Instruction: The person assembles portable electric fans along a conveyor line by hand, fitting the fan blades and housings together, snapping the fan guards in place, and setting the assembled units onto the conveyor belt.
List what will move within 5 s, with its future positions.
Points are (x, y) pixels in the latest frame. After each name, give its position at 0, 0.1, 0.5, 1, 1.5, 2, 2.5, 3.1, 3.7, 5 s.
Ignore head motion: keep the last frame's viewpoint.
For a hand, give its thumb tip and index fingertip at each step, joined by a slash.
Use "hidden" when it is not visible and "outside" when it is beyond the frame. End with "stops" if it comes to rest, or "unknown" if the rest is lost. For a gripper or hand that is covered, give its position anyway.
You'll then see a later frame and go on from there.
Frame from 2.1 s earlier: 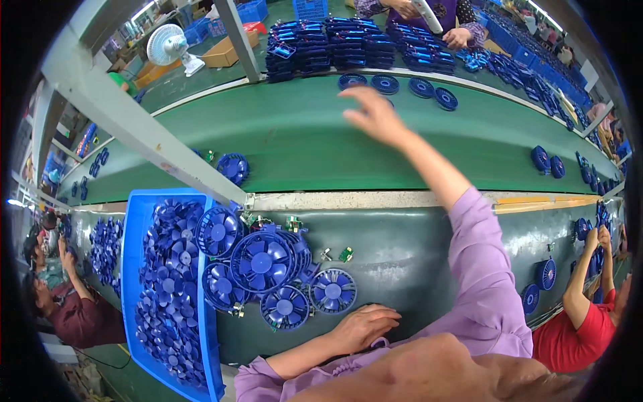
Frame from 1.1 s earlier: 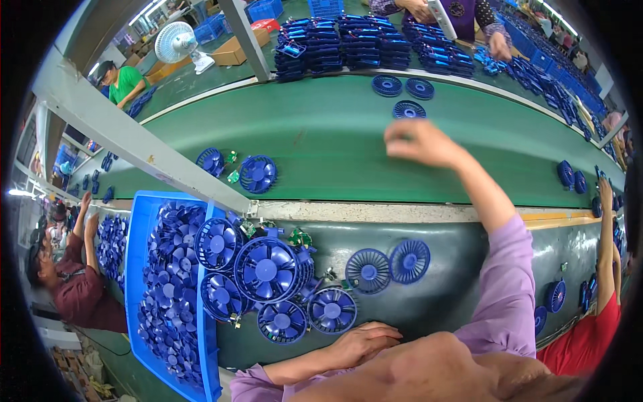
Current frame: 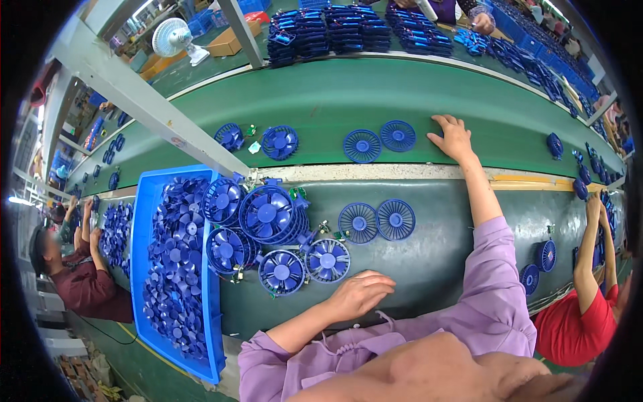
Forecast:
blue fan housing with blades: (280, 142) (280, 142) (280, 142) (309, 137) (311, 139) (325, 140) (352, 148) (399, 201) (385, 207) (486, 166)
blue fan housing with blades: (229, 137) (229, 137) (229, 137) (229, 137) (229, 137) (229, 137) (229, 137) (229, 137) (229, 137) (337, 122)
round blue fan guard: (362, 147) (362, 147) (363, 140) (348, 148) (356, 143) (419, 143) (426, 185) (393, 188) (389, 195) (487, 161)
round blue fan guard: (397, 135) (397, 135) (397, 135) (397, 135) (397, 135) (424, 151) (440, 206) stops
round blue fan guard: (398, 138) (398, 138) (398, 138) (398, 138) (398, 138) (425, 154) (428, 220) stops
left hand: (383, 294)/(389, 290) (382, 294)/(388, 289) (384, 292)/(390, 287) (320, 132)/(293, 122) (312, 141)/(282, 133) (310, 140)/(302, 134) (332, 134)/(326, 133) (360, 168)/(376, 158) (357, 185)/(369, 172) (337, 119)/(315, 104)
right hand: (428, 136)/(434, 116) (418, 131)/(422, 112) (384, 142)/(372, 126) (350, 152)/(340, 138) (350, 161)/(345, 137) (406, 149)/(407, 124) (415, 189)/(409, 166) (400, 181)/(396, 166) (391, 222)/(387, 168) (428, 179)/(435, 146)

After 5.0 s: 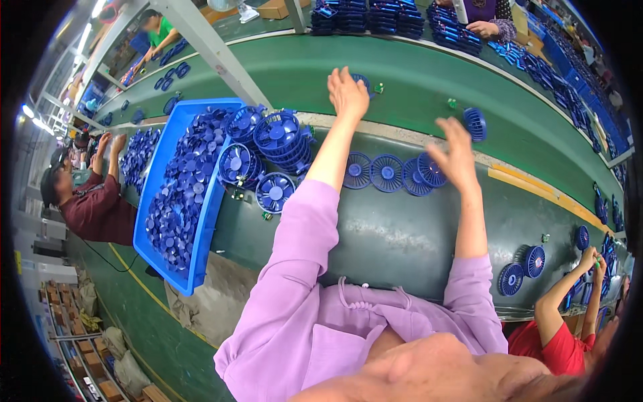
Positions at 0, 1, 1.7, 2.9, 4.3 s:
blue fan housing with blades: (359, 86) (405, 142) (390, 150) (538, 151) (538, 151)
blue fan housing with blades: (277, 133) (277, 133) (277, 133) (276, 133) (386, 171)
round blue fan guard: (433, 169) (416, 136) (397, 145) (540, 150) (540, 150)
left hand: (358, 83)/(342, 68) (386, 119)/(409, 122) (386, 142)/(389, 130) (261, 112)/(255, 111) (347, 160)/(343, 142)
right hand: (428, 149)/(440, 121) (401, 151)/(404, 132) (397, 160)/(399, 128) (411, 179)/(407, 155) (356, 172)/(359, 140)

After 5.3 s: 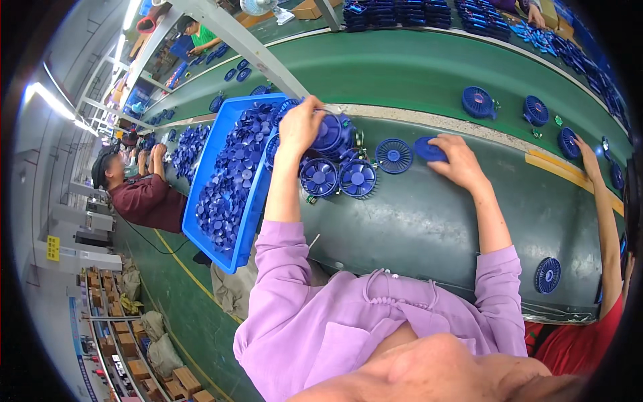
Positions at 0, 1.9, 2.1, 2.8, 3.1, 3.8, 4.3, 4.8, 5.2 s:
blue fan housing with blades: (323, 131) (427, 148) (458, 115) (470, 120) stops
blue fan housing with blades: (357, 178) (357, 178) (360, 180) (371, 187) (372, 191) (359, 191) (349, 204) (368, 187) (382, 178)
round blue fan guard: (431, 150) (425, 148) (462, 115) (471, 118) stops
round blue fan guard: (394, 156) (394, 156) (394, 156) (407, 145) (416, 142) (380, 176) (363, 196) (374, 186) (389, 177)
left hand: (319, 112)/(314, 106) (412, 152)/(404, 135) (383, 147)/(384, 136) (381, 203)/(381, 192) (337, 148)/(333, 132) (350, 193)/(342, 185) (338, 190)/(337, 181) (348, 167)/(370, 160) (368, 177)/(371, 154)
right hand: (432, 163)/(430, 141) (418, 140)/(398, 140) (448, 120)/(470, 103) (412, 156)/(412, 144) (417, 148)/(419, 141) (383, 177)/(382, 177) (371, 194)/(367, 181) (376, 195)/(377, 152) (387, 184)/(383, 151)

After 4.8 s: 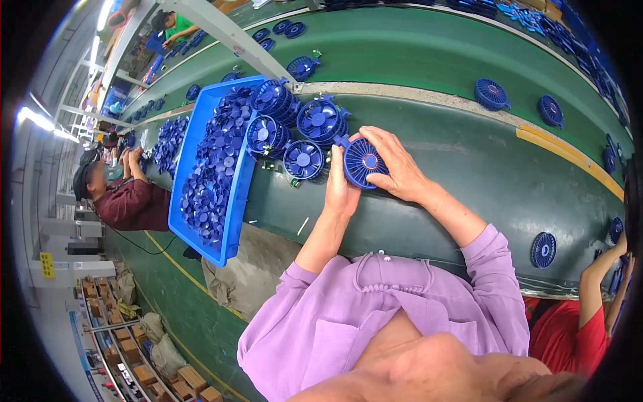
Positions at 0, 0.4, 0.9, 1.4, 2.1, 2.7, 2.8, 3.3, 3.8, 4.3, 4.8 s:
blue fan housing with blades: (360, 164) (372, 153) (418, 114) (492, 85) (560, 121) stops
round blue fan guard: (367, 162) (382, 152) (430, 114) (493, 82) (562, 119) stops
left hand: (335, 146)/(358, 137) (357, 155)/(358, 131) (398, 118)/(394, 99) (499, 279)/(513, 265) (300, 279)/(321, 276) outside outside outside outside outside (312, 224)/(322, 199)
right hand: (366, 173)/(365, 129) (377, 161)/(371, 127) (399, 129)/(410, 93) (474, 94)/(489, 73) (460, 107)/(468, 97) (456, 104)/(464, 97) (459, 103)/(467, 96) (464, 102)/(470, 94) stops

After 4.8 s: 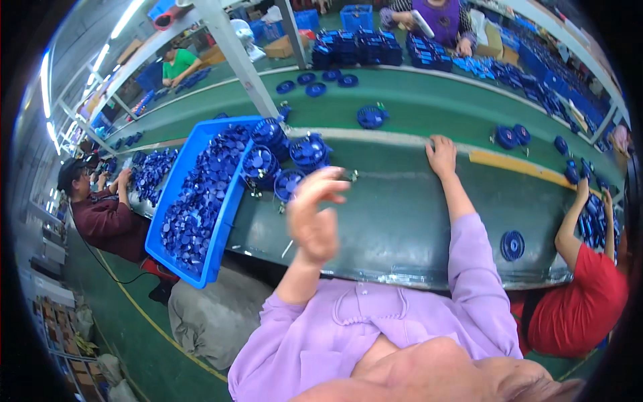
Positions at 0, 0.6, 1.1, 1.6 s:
blue fan housing with blades: (372, 117) (372, 117) (339, 111) (265, 106)
left hand: (325, 203)/(333, 182) (396, 203)/(401, 196) (402, 202)/(406, 197) (403, 209)/(405, 205)
right hand: (425, 146)/(430, 137) (428, 152)/(432, 142) (382, 129)/(387, 109) (309, 122)/(304, 100)

